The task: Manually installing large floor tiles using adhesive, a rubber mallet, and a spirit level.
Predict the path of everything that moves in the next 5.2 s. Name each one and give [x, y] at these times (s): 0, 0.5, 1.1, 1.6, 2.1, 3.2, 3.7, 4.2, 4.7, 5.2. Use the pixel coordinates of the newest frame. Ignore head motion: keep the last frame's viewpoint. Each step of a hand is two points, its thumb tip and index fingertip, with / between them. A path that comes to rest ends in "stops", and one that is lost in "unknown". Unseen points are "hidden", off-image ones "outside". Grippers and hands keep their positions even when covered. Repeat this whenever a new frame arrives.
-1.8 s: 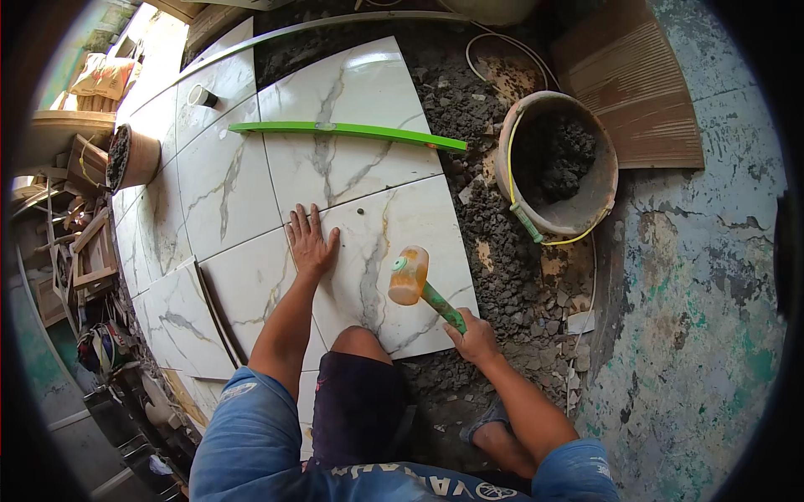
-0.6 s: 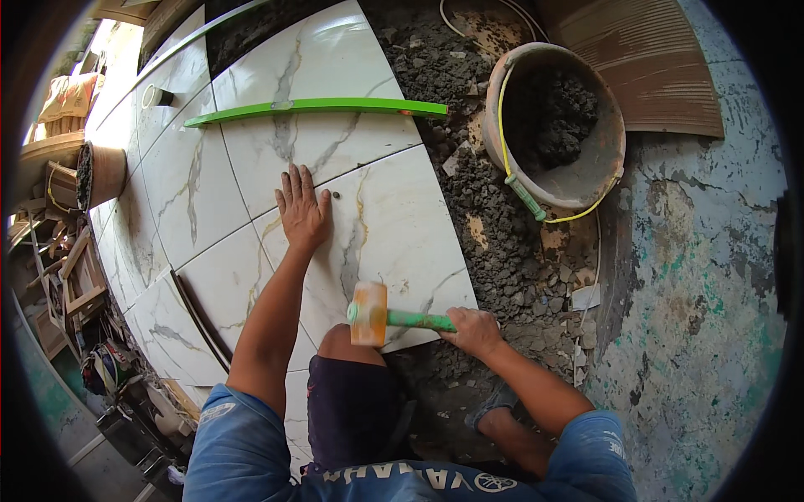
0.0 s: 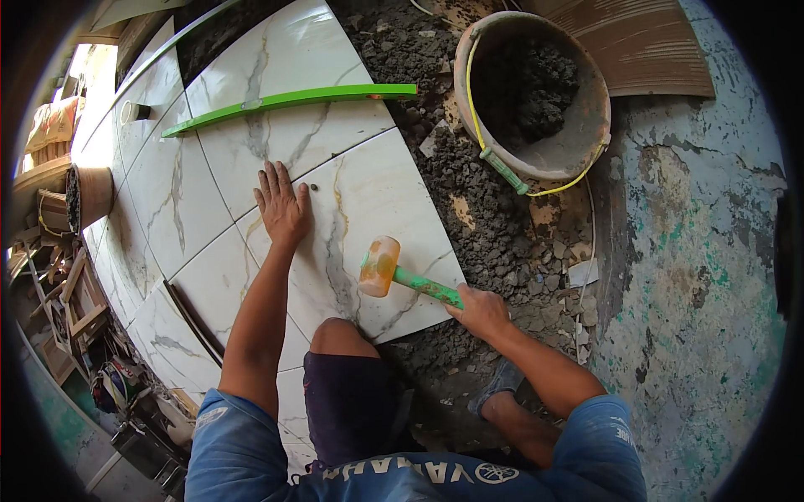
orange rubber mallet with green handle: [400, 275] [397, 288] [374, 274] [370, 260] [387, 254] [388, 224] [414, 237] [421, 266] [425, 302] [401, 329]
right hand: [444, 313]/[461, 300] [452, 320]/[469, 307] [418, 313]/[436, 300] [427, 292]/[446, 282] [431, 292]/[452, 283] [416, 292]/[430, 293] [442, 292]/[458, 281] [444, 314]/[461, 302] [447, 347]/[461, 337] [421, 366]/[434, 357]

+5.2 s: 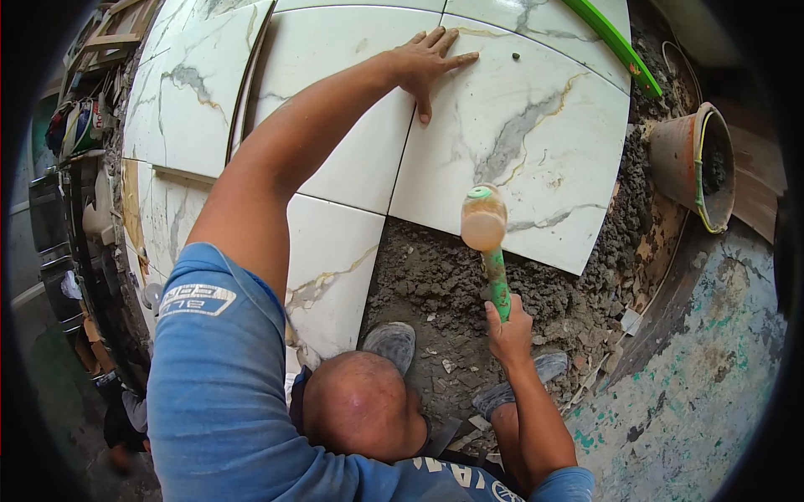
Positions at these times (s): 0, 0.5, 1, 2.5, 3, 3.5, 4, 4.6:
orange rubber mallet with green handle: [491, 248] [569, 197] [559, 210] [498, 224] [561, 235] [590, 236] [544, 175] [515, 68]
right hand: [487, 302]/[497, 303] [540, 284]/[534, 283] [538, 282]/[543, 278] [532, 280]/[541, 276] [568, 296]/[576, 294] [586, 304]/[594, 304] [544, 251]/[549, 256] [519, 138]/[530, 149]

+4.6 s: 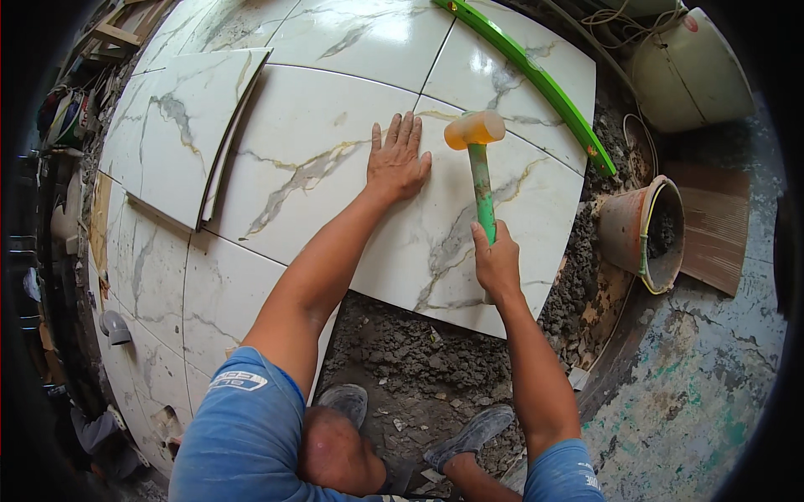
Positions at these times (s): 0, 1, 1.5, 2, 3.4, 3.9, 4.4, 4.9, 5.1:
orange rubber mallet with green handle: [479, 156] [469, 239] [505, 243] [503, 252] [431, 328] [437, 338] [441, 302] [485, 235] [506, 231]
right hand: [474, 223]/[484, 232] [490, 301]/[507, 290] [508, 304]/[525, 291] [501, 305]/[509, 308] [446, 381]/[458, 386] [444, 384]/[458, 389] [474, 336]/[489, 342] [501, 293]/[514, 307] [507, 289]/[520, 301]

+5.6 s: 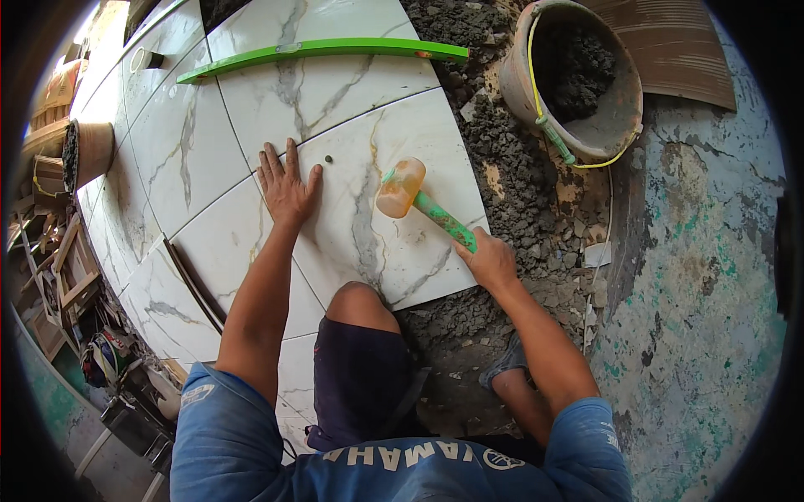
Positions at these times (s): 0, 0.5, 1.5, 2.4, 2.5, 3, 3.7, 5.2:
orange rubber mallet with green handle: [420, 202] [423, 219] [425, 186] [432, 237] [439, 226] [536, 259] [410, 238] [448, 254]
right hand: [447, 249]/[470, 246] [455, 262]/[474, 245] [459, 241]/[477, 237] [456, 272]/[476, 270] [461, 273]/[479, 272] [527, 312]/[536, 307] [443, 279]/[457, 288] [472, 313]/[488, 308]

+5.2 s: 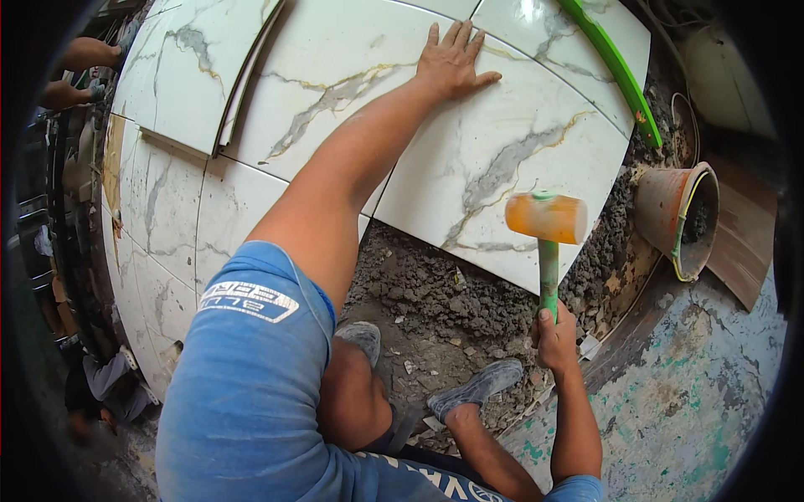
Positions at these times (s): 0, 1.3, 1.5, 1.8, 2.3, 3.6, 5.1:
orange rubber mallet with green handle: [548, 245] [506, 220] [569, 243] [496, 248] [552, 189] [601, 129] [517, 197]
left hand: [496, 77]/[479, 31] [382, 202]/[403, 178] [382, 199]/[403, 180] [383, 207]/[403, 182] [453, 127]/[458, 90] [447, 132]/[444, 85] [504, 85]/[501, 39]
right hand: [532, 310]/[533, 317] [497, 287]/[496, 299] [515, 288]/[507, 297] [494, 299]/[496, 315] [540, 259]/[542, 261] [575, 201]/[573, 214] [542, 260]/[560, 255]

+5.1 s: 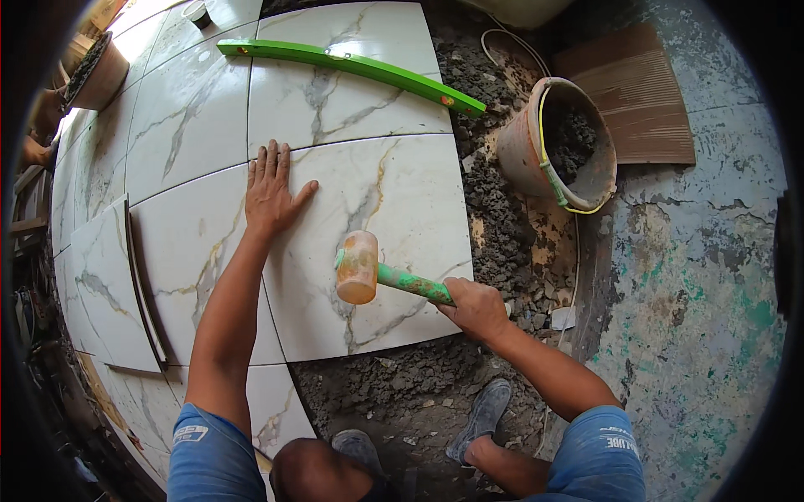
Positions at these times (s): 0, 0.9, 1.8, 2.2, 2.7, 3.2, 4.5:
orange rubber mallet with green handle: [379, 274] [442, 285] [534, 228] [461, 226] [384, 215] [411, 229] [370, 256]
green spirit level: [361, 65] [361, 65] [361, 65] [361, 65] [361, 65] [361, 65] [290, 153]
left hand: [312, 184]/[284, 144] [357, 180]/[345, 136] [365, 164]/[338, 130] [318, 245]/[276, 216] [318, 245]/[277, 215] [303, 186]/[264, 157] [261, 177]/[255, 160]
right hand: [439, 306]/[451, 291] [486, 313]/[499, 308] [474, 320]/[479, 319] [417, 318]/[434, 319] [397, 272]/[417, 271] [413, 296]/[427, 303] [300, 242]/[318, 218]

